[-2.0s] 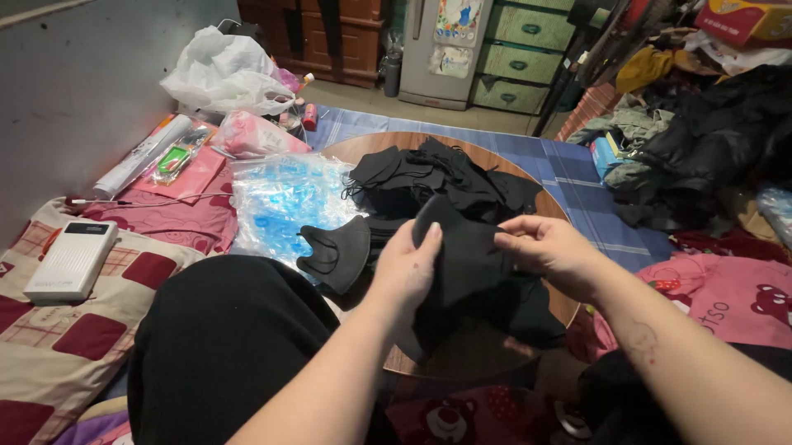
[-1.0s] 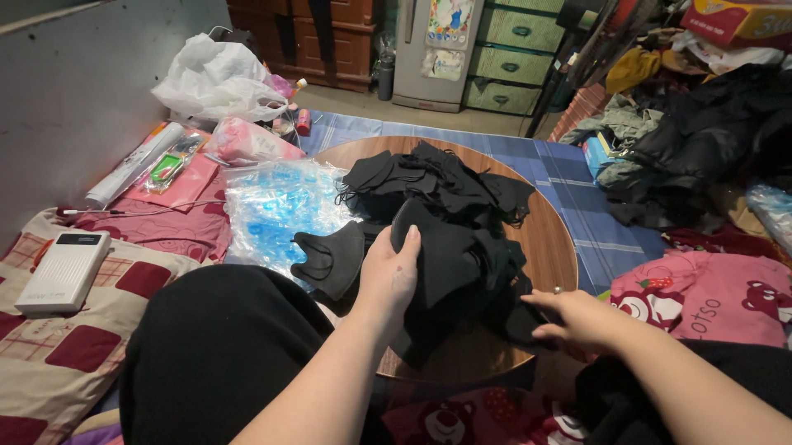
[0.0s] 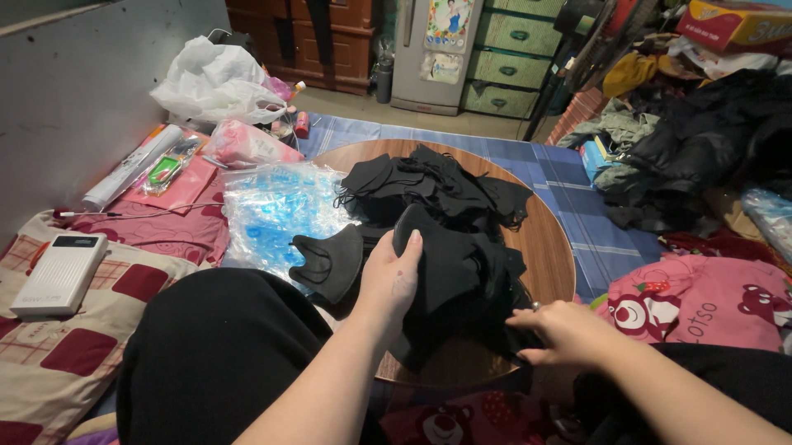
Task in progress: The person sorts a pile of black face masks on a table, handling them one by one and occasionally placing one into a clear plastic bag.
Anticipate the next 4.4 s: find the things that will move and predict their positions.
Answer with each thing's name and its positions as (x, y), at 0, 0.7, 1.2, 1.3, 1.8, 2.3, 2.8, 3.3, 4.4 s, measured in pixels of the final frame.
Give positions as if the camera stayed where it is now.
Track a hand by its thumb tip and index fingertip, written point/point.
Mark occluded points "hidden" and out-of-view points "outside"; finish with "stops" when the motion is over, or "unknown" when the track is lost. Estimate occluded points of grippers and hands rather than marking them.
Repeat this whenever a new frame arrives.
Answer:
stack of black face masks: (443, 257) (446, 259) (443, 256) (443, 256) (426, 247) (450, 262) (454, 263) (457, 256) (439, 255)
black face mask: (510, 331) (510, 329) (532, 275) (539, 244) (466, 270) (457, 262) hidden hidden hidden
left hand: (414, 232)/(421, 234) (416, 233)/(424, 236) (414, 224)/(413, 231) (415, 225)/(415, 232) (434, 217)/(439, 230) (391, 210)/(432, 236) (449, 232)/(444, 235) (431, 227)/(428, 231) (410, 228)/(418, 235)
right hand: (525, 355)/(506, 322) (530, 356)/(504, 317) (548, 254)/(551, 258) (576, 219)/(573, 227) (448, 226)/(452, 227) (442, 223)/(451, 228) (443, 219)/(460, 216) (497, 257)/(492, 248) (540, 368)/(516, 322)

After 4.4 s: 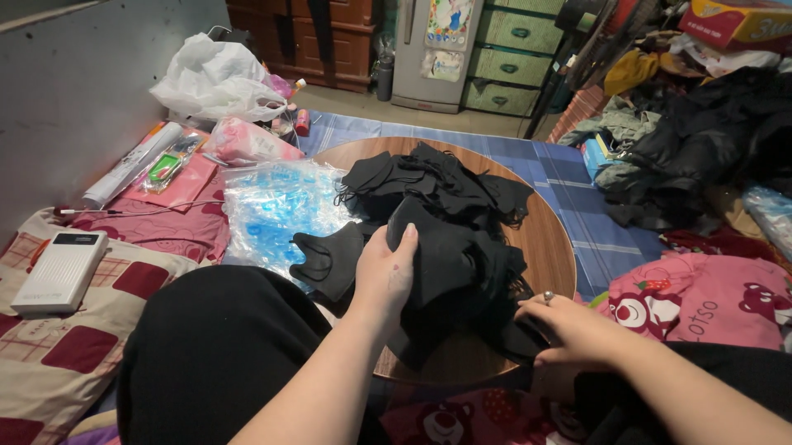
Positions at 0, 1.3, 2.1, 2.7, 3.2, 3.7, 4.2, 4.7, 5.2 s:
stack of black face masks: (438, 252) (465, 268) (479, 273) (482, 255) (462, 242) (471, 286) (481, 296) (485, 297) (480, 252)
clear plastic bag: hidden hidden (279, 229) (325, 169) (429, 193) (414, 273) (417, 291) (426, 281) (384, 186)
left hand: (409, 225)/(417, 232) (273, 215)/(268, 202) (243, 218)/(242, 207) (334, 149)/(329, 132) (379, 187)/(408, 183) (428, 231)/(389, 229) (407, 256)/(405, 227) (395, 225)/(401, 243) (358, 168)/(371, 169)
right hand: (539, 366)/(515, 319) (470, 259)/(476, 256) (491, 260)/(492, 261) (502, 222)/(472, 233) (480, 213)/(450, 221) (473, 266)/(459, 257) (474, 280)/(458, 267) (477, 281)/(466, 271) (477, 235)/(483, 227)

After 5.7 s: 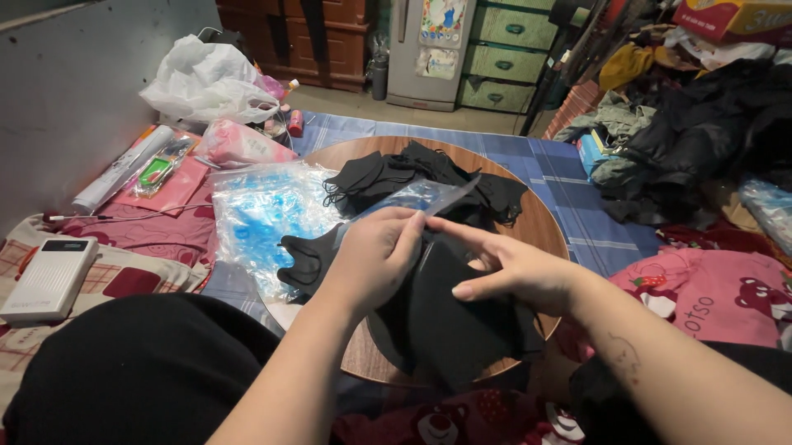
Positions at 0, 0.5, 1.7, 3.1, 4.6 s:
stack of black face masks: (460, 311) (471, 308) (486, 335) (488, 293) (453, 250)
clear plastic bag: (408, 208) (413, 216) (413, 218) (424, 226) (450, 247)
left hand: (421, 217)/(435, 233) (430, 227)/(442, 245) (437, 239)/(449, 246) (471, 274)/(480, 260) (536, 315)/(545, 298)
right hand: (456, 292)/(434, 224) (467, 281)/(444, 232) (487, 306)/(439, 258) (478, 241)/(475, 252) (491, 249)/(486, 246)

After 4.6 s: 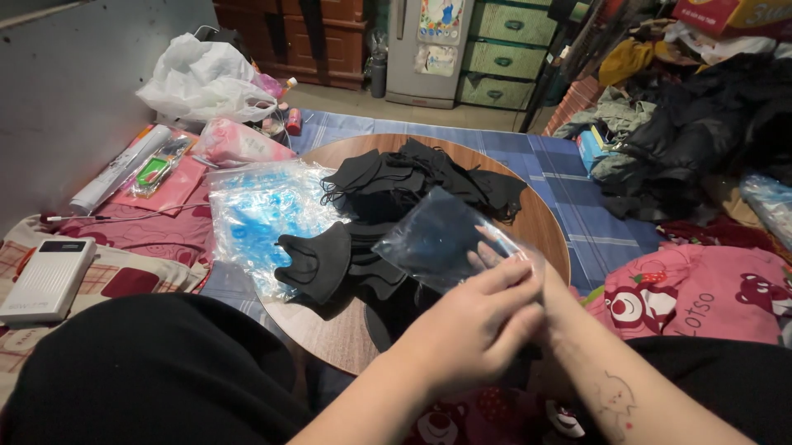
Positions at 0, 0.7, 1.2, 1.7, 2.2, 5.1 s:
stack of black face masks: (452, 247) (454, 274) (458, 267) (442, 220) (460, 262) hidden
clear plastic bag: (448, 245) (469, 277) (470, 267) (439, 218) (457, 257) hidden
left hand: (535, 312)/(544, 294) (430, 245)/(414, 247) (450, 249)/(440, 257) (419, 232)/(419, 219) (457, 249)/(454, 245) (194, 199)/(209, 207)
right hand: (489, 246)/(485, 243) (471, 269)/(471, 237) (483, 253)/(476, 227) (451, 271)/(447, 265) (503, 288)/(491, 269) (750, 220)/(734, 215)

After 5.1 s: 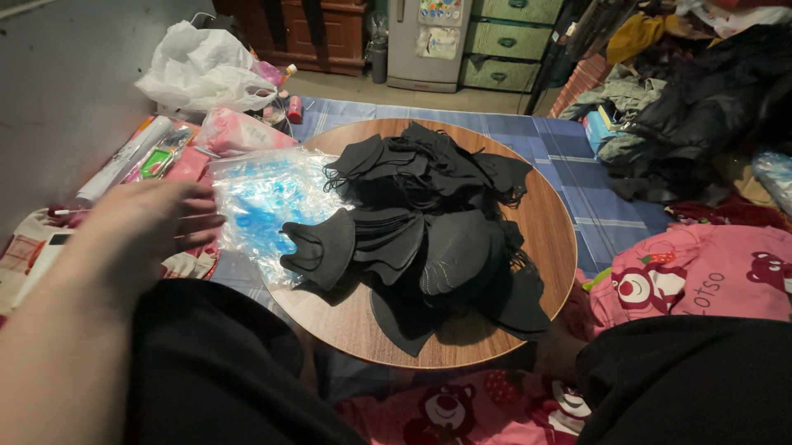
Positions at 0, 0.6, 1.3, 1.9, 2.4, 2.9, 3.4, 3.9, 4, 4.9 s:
small stack of black face masks: (406, 321) (406, 321) (419, 318) (420, 313) (422, 313) (417, 308) (426, 258) (426, 241) (427, 241) (410, 243)
black face mask: (460, 247) (460, 247) (460, 247) (475, 232) (477, 230) (528, 179) (443, 261) hidden hidden hidden
left hand: (200, 191)/(215, 199) (366, 253)/(362, 253) (419, 297)/(400, 314) (418, 293)/(396, 314) (419, 291)/(393, 312) (400, 304)/(385, 304) (434, 200)/(433, 237) (388, 208)/(397, 226) (389, 211)/(396, 228) (381, 208)/(386, 225)
right hand: (771, 201)/(754, 196) (484, 291)/(464, 242) (478, 266)/(471, 256) (479, 245)/(515, 228) (478, 260)/(503, 216) (562, 159)/(563, 169) (436, 206)/(439, 211) (474, 223)/(475, 226) (485, 217)/(492, 220) (469, 261)/(491, 268)

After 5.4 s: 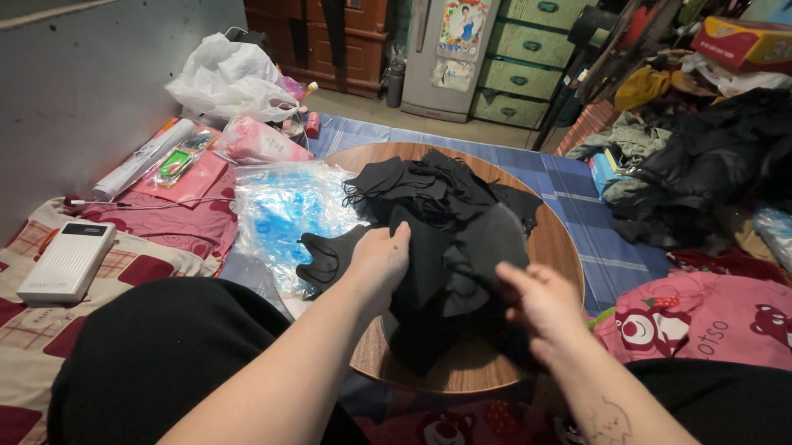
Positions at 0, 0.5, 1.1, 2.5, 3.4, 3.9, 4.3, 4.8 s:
small stack of black face masks: (423, 260) (444, 258) (460, 279) (463, 253) (457, 255) (456, 256) (454, 255) (448, 258)
black face mask: (493, 247) (506, 236) (470, 279) hidden hidden hidden hidden hidden
black face mask: hidden hidden hidden (524, 330) (524, 330) (526, 333) (572, 260) (470, 262)
left hand: (403, 223)/(403, 244) (429, 229)/(434, 254) (467, 216)/(460, 259) (437, 233)/(439, 237) (428, 233)/(440, 247) (427, 235)/(437, 248) (424, 235)/(436, 249) (452, 242)/(453, 250)
right hand: (499, 263)/(518, 272) (529, 204)/(533, 203) (469, 256)/(483, 251) (511, 261)/(513, 266) (541, 353)/(530, 322) (556, 337)/(540, 324) (598, 247)/(596, 251) (467, 237)/(470, 233)

